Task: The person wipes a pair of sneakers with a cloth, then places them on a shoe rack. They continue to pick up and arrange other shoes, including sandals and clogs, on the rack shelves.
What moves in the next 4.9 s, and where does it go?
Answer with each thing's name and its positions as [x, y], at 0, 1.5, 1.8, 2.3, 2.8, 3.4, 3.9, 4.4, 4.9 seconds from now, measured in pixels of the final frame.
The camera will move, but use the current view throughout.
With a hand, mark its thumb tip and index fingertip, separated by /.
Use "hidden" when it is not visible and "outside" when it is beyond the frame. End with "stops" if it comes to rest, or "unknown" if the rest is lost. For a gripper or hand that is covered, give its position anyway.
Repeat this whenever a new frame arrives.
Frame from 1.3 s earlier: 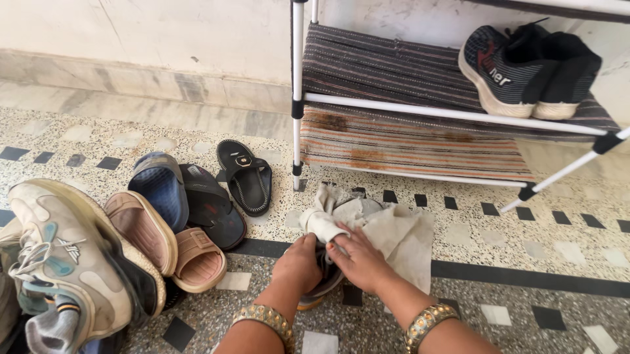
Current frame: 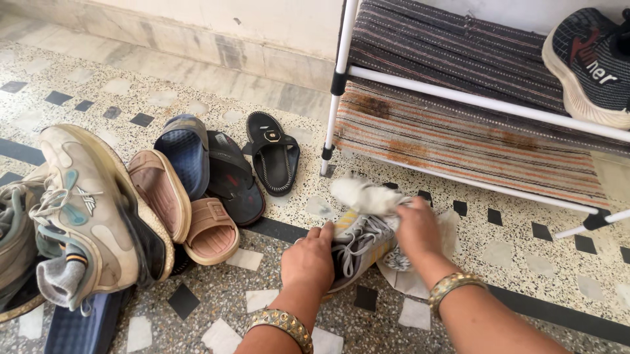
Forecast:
gray sneaker with orange heel: [356, 246] [368, 276] [370, 275] [370, 273] [360, 251] [354, 252] [352, 251] [346, 245] [348, 247]
off-white cleaning cloth: [399, 224] [434, 242] [453, 246] [416, 262] [417, 252] [398, 232] [411, 258] [413, 257] [419, 258]
left hand: [320, 257]/[326, 224] [359, 262]/[371, 239] [373, 254]/[366, 253] [382, 232]/[377, 230] [384, 257]/[379, 233] [373, 239]/[363, 231] [373, 240]/[366, 228] [380, 256]/[374, 239] [382, 242]/[370, 228]
right hand: [407, 222]/[391, 212] [458, 236]/[462, 190] [505, 230]/[493, 209] [397, 286]/[394, 278] [364, 323]/[379, 286] [386, 262]/[396, 233] [363, 316]/[375, 283] [339, 301]/[362, 269] [367, 322]/[377, 277]

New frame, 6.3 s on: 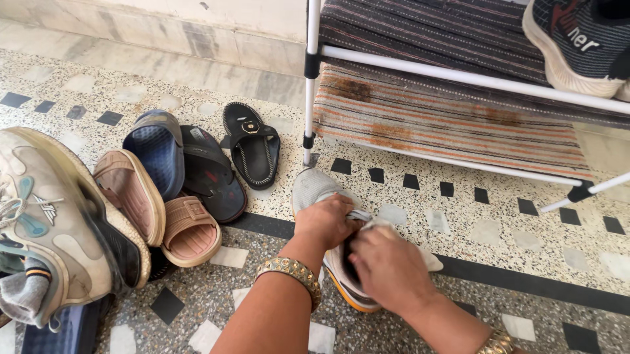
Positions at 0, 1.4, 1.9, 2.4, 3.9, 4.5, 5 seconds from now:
gray sneaker with orange heel: [335, 241] [334, 233] [335, 236] [335, 234] [336, 232] [342, 226] [375, 234]
off-white cleaning cloth: [394, 238] [398, 235] [387, 235] [394, 237] [378, 226] [420, 232] [456, 237]
left hand: [362, 225]/[351, 210] [355, 224]/[357, 206] [353, 220]/[349, 205] [353, 222]/[349, 206] [347, 222]/[350, 202] [346, 218]/[351, 201] [372, 199]/[379, 192]
right hand: [350, 258]/[354, 246] [350, 249]/[348, 245] [356, 262]/[355, 265] [342, 244]/[343, 241] [360, 266]/[359, 269] [439, 209]/[429, 216] [489, 220]/[465, 194]

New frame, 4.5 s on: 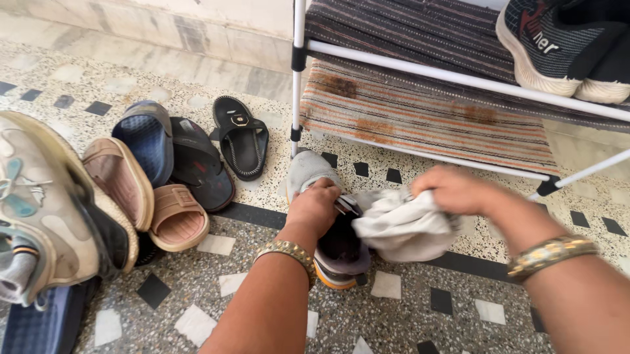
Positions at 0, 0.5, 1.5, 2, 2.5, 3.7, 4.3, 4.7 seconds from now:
gray sneaker with orange heel: [331, 218] [362, 224] [619, 255] outside [605, 286] [624, 291] outside [626, 282]
off-white cleaning cloth: [406, 224] [439, 230] stops
left hand: [335, 210]/[340, 194] [360, 190]/[367, 184] [576, 227]/[591, 205] [620, 260]/outside [581, 273]/[585, 254] [591, 315]/[573, 291] [583, 312]/[565, 290] [590, 312]/[569, 261]
right hand: [423, 201]/[414, 208] [470, 211]/[448, 187] outside/[596, 221] outside [583, 320]/outside [608, 335]/outside [622, 283]/outside [612, 300]/outside

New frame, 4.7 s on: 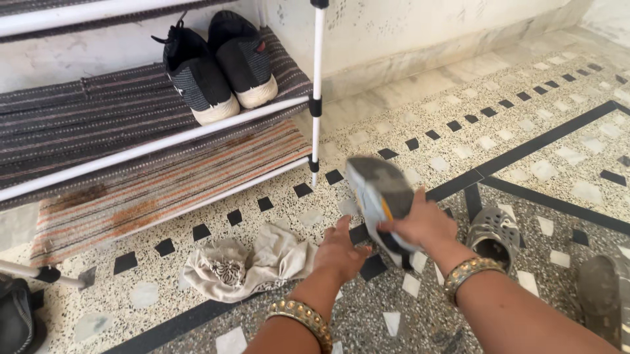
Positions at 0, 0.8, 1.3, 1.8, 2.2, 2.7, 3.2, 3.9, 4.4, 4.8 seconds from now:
gray sneaker with orange heel: [384, 205] [381, 182] [373, 206] [377, 199] [384, 183] [354, 240] [362, 248] [362, 248] [344, 245] [354, 245]
left hand: [368, 251]/[344, 217] [367, 255]/[335, 213] [365, 256]/[335, 217] [377, 249]/[350, 220] [361, 220]/[364, 203] [332, 247]/[339, 227] [362, 209]/[347, 205] [422, 197]/[402, 143] [332, 290]/[317, 256] [358, 231]/[347, 219]
right hand: [378, 228]/[427, 184] [375, 210]/[423, 170] [383, 247]/[410, 193] [391, 195]/[385, 214] [405, 183]/[389, 193] [391, 213]/[396, 204] [375, 156]/[382, 147] [398, 145]/[369, 150] [337, 194]/[340, 201] [336, 193]/[334, 201]

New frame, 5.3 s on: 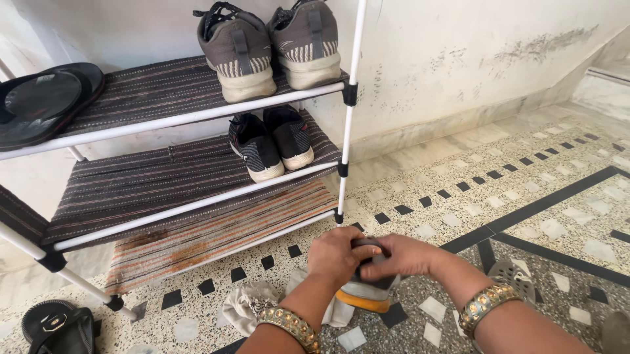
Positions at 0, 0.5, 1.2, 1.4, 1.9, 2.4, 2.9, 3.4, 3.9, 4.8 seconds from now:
gray sneaker with orange heel: [366, 278] [388, 228] [405, 239] [397, 193] [375, 249] [378, 253] [391, 265] [389, 254] [402, 227] [408, 247]
left hand: [377, 251]/[362, 246] [362, 206]/[354, 198] [367, 216]/[364, 221] [368, 216]/[363, 218] [382, 264]/[358, 217] [358, 265]/[368, 227] [372, 279]/[385, 248] [390, 261]/[371, 226] [390, 212]/[365, 223] [418, 278]/[396, 218]
right hand: [364, 273]/[361, 261] [412, 201]/[409, 206] [444, 211]/[439, 219] [461, 194]/[439, 192] [373, 232]/[371, 241] [388, 213]/[390, 217] [386, 221]/[372, 246] [394, 228]/[395, 225] [421, 217]/[414, 198] [414, 233]/[419, 246]

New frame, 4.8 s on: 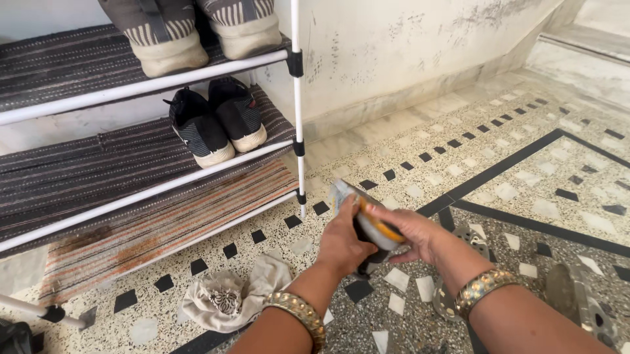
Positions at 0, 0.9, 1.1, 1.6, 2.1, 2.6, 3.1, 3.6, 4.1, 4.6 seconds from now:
gray sneaker with orange heel: [367, 221] [375, 223] [381, 176] [366, 228] [378, 184] [355, 192] [286, 227] [177, 255] [18, 285] outside
left hand: [376, 253]/[354, 193] [365, 250]/[335, 205] [370, 249]/[343, 207] [363, 258]/[338, 222] [371, 235]/[344, 204] [361, 188]/[342, 179] [295, 208]/[277, 204] [181, 224]/[164, 224] outside/[25, 228] outside
right hand: [371, 207]/[380, 219] [372, 244]/[401, 211] [373, 204]/[409, 173] [368, 249]/[395, 226] [413, 189]/[387, 198] [385, 195]/[357, 207] [325, 218]/[324, 193] [214, 241]/[203, 225] [60, 226]/[45, 211] outside

